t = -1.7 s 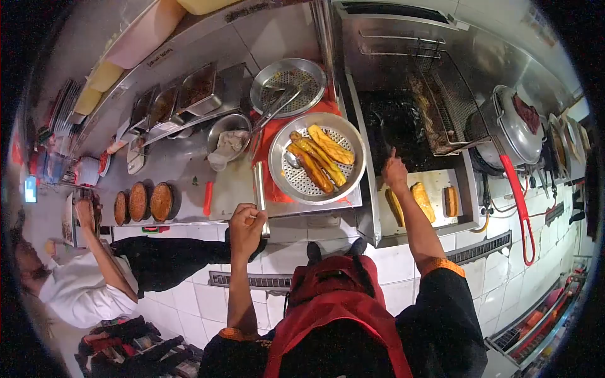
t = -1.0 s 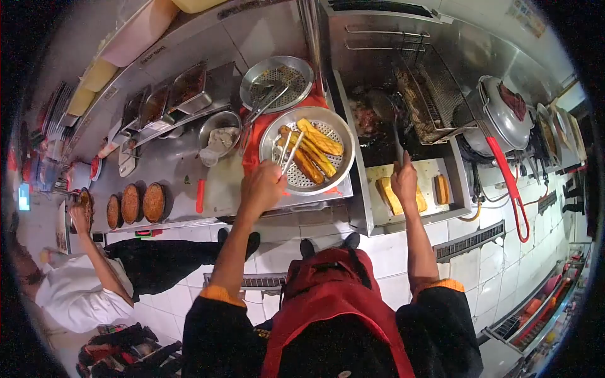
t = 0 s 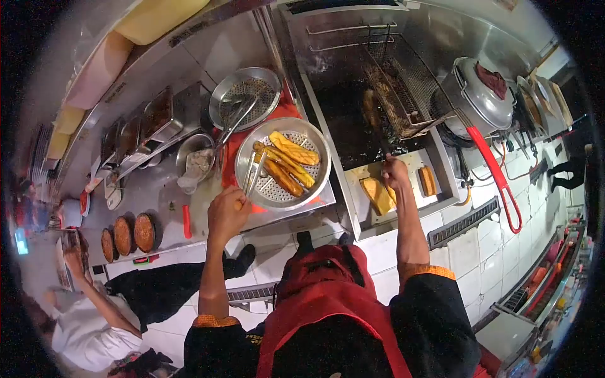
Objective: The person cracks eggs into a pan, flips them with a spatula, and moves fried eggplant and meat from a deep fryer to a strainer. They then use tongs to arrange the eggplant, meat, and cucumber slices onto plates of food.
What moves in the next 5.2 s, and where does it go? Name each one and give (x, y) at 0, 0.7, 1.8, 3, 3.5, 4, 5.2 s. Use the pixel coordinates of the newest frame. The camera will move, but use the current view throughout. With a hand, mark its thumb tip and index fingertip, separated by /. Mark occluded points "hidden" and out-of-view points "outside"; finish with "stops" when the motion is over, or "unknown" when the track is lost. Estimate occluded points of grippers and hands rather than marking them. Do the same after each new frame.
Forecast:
small metal tongs: (253, 175) (249, 165) (254, 165) (248, 156) (222, 164) (208, 163) (273, 188)
long-handled metal skimmer: (381, 137) (346, 136) (360, 147) (371, 177) (282, 153) (248, 173) (193, 165)
fried eggplant slice: (371, 111) (329, 124) (337, 123) (359, 144) (284, 138) stops
brown egg: hidden hidden (238, 197) hidden (211, 195) (200, 197) (250, 192)
left hand: (249, 198)/(242, 201) (244, 189)/(236, 191) (251, 191)/(243, 193) (246, 179)/(237, 181) (222, 187)/(214, 190) (210, 188)/(204, 191) (259, 182)/(257, 176)
right hand: (387, 152)/(386, 155) (360, 169)/(357, 168) (378, 181)/(373, 179) (407, 222)/(402, 222) (337, 218)/(347, 197) (320, 224)/(317, 202) (275, 196)/(277, 186)

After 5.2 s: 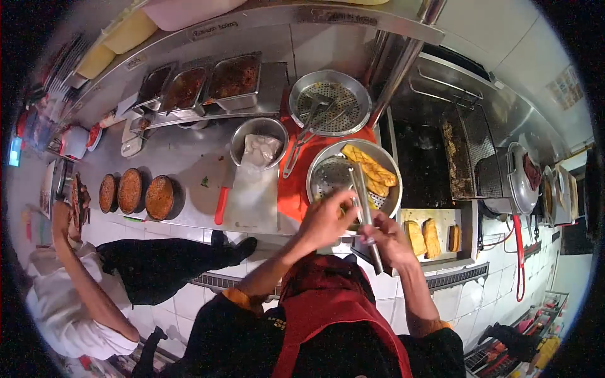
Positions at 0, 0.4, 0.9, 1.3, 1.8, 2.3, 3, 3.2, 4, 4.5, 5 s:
small metal tongs: (365, 215) (394, 211) (393, 205) (380, 171) hidden hidden hidden hidden hidden hidden hidden
brown egg: (341, 212) (291, 129) (295, 125) (298, 126) (298, 150) (329, 219) (379, 253) (386, 246) (391, 247) (388, 246) (383, 244)
round perforated metal strainer: (330, 104) (330, 103) (331, 104) (332, 96) (333, 106) (372, 159) (413, 194) (421, 194) (425, 200) stops
wire fryer basket with red handle: (475, 153) (475, 153) (475, 153) (475, 153) (475, 153) (474, 156) (495, 149) (497, 133) (437, 106) (418, 111) (437, 101)
fried meat pieces: (454, 154) (454, 154) (454, 154) (454, 154) (454, 154) (452, 159) (470, 171) (484, 170) (429, 178) (429, 180) (419, 185)
long metal spatula: (306, 125) (309, 121) (310, 122) (325, 121) (328, 137) (351, 193) (387, 220) (391, 228) (399, 226) stops
large perforated metal tongs: (326, 119) (327, 119) (329, 117) (340, 110) (348, 125) (386, 180) (424, 211) (425, 214) (421, 225) stops
left hand: (356, 206)/(353, 198) (294, 108)/(295, 113) (302, 111)/(300, 116) (306, 108)/(307, 114) (305, 128)/(307, 133) (343, 193)/(340, 196) (395, 232)/(388, 234) (403, 226)/(396, 227) (408, 228)/(403, 228) (405, 229)/(398, 232) (400, 227)/(396, 229)
right hand: (365, 224)/(364, 214) (400, 225)/(403, 205) (411, 217)/(420, 205) (385, 168)/(390, 163) (391, 183)/(395, 191) (514, 223)/(508, 224) (487, 266)/(486, 269) (489, 270)/(489, 269) (466, 262)/(472, 259) (466, 260)/(466, 252) (480, 259)/(482, 252)

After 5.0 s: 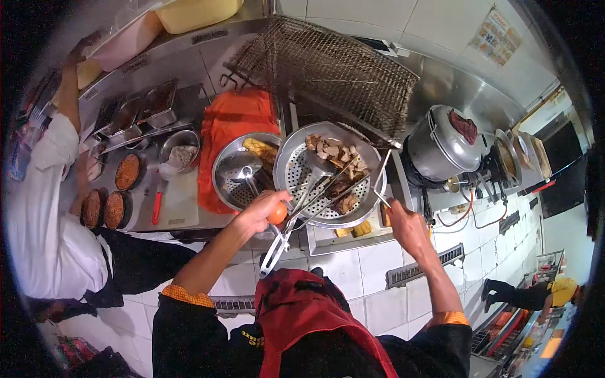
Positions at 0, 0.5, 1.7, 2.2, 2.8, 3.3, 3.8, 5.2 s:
brown egg: (277, 213) (264, 227) (243, 227) (247, 222) (233, 215) (224, 158) (222, 145) hidden
round perforated metal strainer: (329, 175) (316, 179) (280, 161) (283, 155) (256, 152) (231, 110) (229, 106) (238, 109)
wire fryer basket with red handle: (323, 80) (400, 95) (408, 120) (411, 104) (390, 125) (380, 128) stops
fried meat pieces: (338, 168) (323, 170) (273, 149) (281, 143) (256, 138) (232, 102) (227, 99) (240, 107)
long metal spatula: (301, 198) (288, 208) (259, 202) (265, 210) (245, 196) (232, 145) (229, 136) (217, 127)
large perforated metal tongs: (326, 192) (312, 198) (276, 179) (285, 171) (265, 168) (252, 116) (236, 104) (293, 190)
left hand: (289, 193)/(288, 198) (275, 202)/(274, 209) (245, 202)/(248, 204) (246, 197)/(252, 200) (233, 192)/(236, 195) (219, 136)/(226, 140) (215, 123)/(221, 129) (215, 138)/(219, 141)
right hand: (393, 211)/(392, 202) (447, 179)/(449, 184) (438, 192)/(436, 188) (456, 179)/(453, 176) (455, 155)/(432, 155) (221, 133)/(242, 130) (238, 122)/(251, 102) (317, 234)/(317, 217)

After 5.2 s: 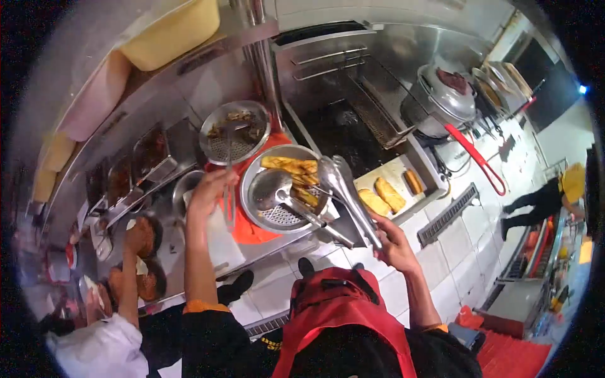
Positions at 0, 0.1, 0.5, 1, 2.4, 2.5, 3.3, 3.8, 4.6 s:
long metal spatula: (230, 161) (236, 162) (355, 213) (479, 205) (509, 135) (510, 137) (479, 99) (465, 98) (461, 96)
large perforated metal tongs: (348, 200) (367, 205) (459, 242) (519, 206) (507, 113) (508, 111) hidden hidden hidden
left hand: (233, 172)/(237, 174) (239, 181)/(243, 179) (375, 251)/(369, 250) (486, 218)/(482, 222) (520, 142)/(518, 145) (520, 142)/(517, 144) (509, 126)/(505, 125) (493, 176)/(488, 175) (488, 186)/(484, 187)
right hand: (378, 231)/(371, 215) (391, 235)/(385, 220) (459, 262)/(456, 251) (508, 226)/(511, 217) (508, 120)/(508, 122) (514, 125)/(513, 127) (495, 109)/(493, 110) (480, 93)/(478, 94) (475, 92)/(472, 93)

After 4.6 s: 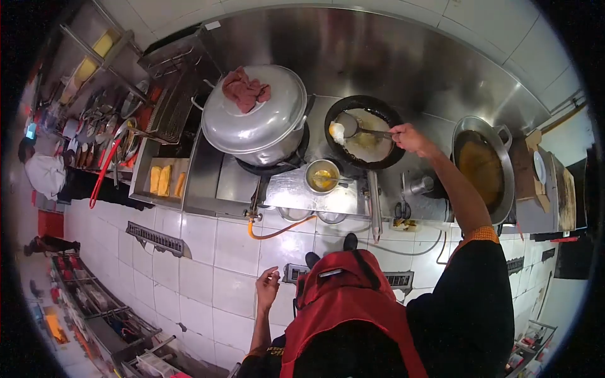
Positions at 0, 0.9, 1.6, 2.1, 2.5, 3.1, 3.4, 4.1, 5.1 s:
brown egg: hidden hidden hidden hidden (277, 254) (178, 186) (183, 187) (338, 163) (366, 116)
long metal spatula: (367, 130) (376, 156) (372, 173) stops
fried egg: (337, 132) (357, 140) (362, 156) stops
left hand: (278, 270)/(278, 265) (272, 269)/(272, 265) (277, 265)/(278, 260) (283, 260)/(284, 257) (238, 246)/(265, 235) (180, 266)/(184, 266) (190, 265)/(186, 260) (338, 172)/(339, 149) (366, 120)/(367, 108)
right hand: (392, 132)/(386, 131) (379, 183)/(383, 164) (371, 212)/(383, 205) (371, 211)/(385, 202) (278, 266)/(267, 242) (181, 191)/(172, 178) (182, 193)/(181, 178) (345, 158)/(342, 144) (369, 115)/(366, 111)

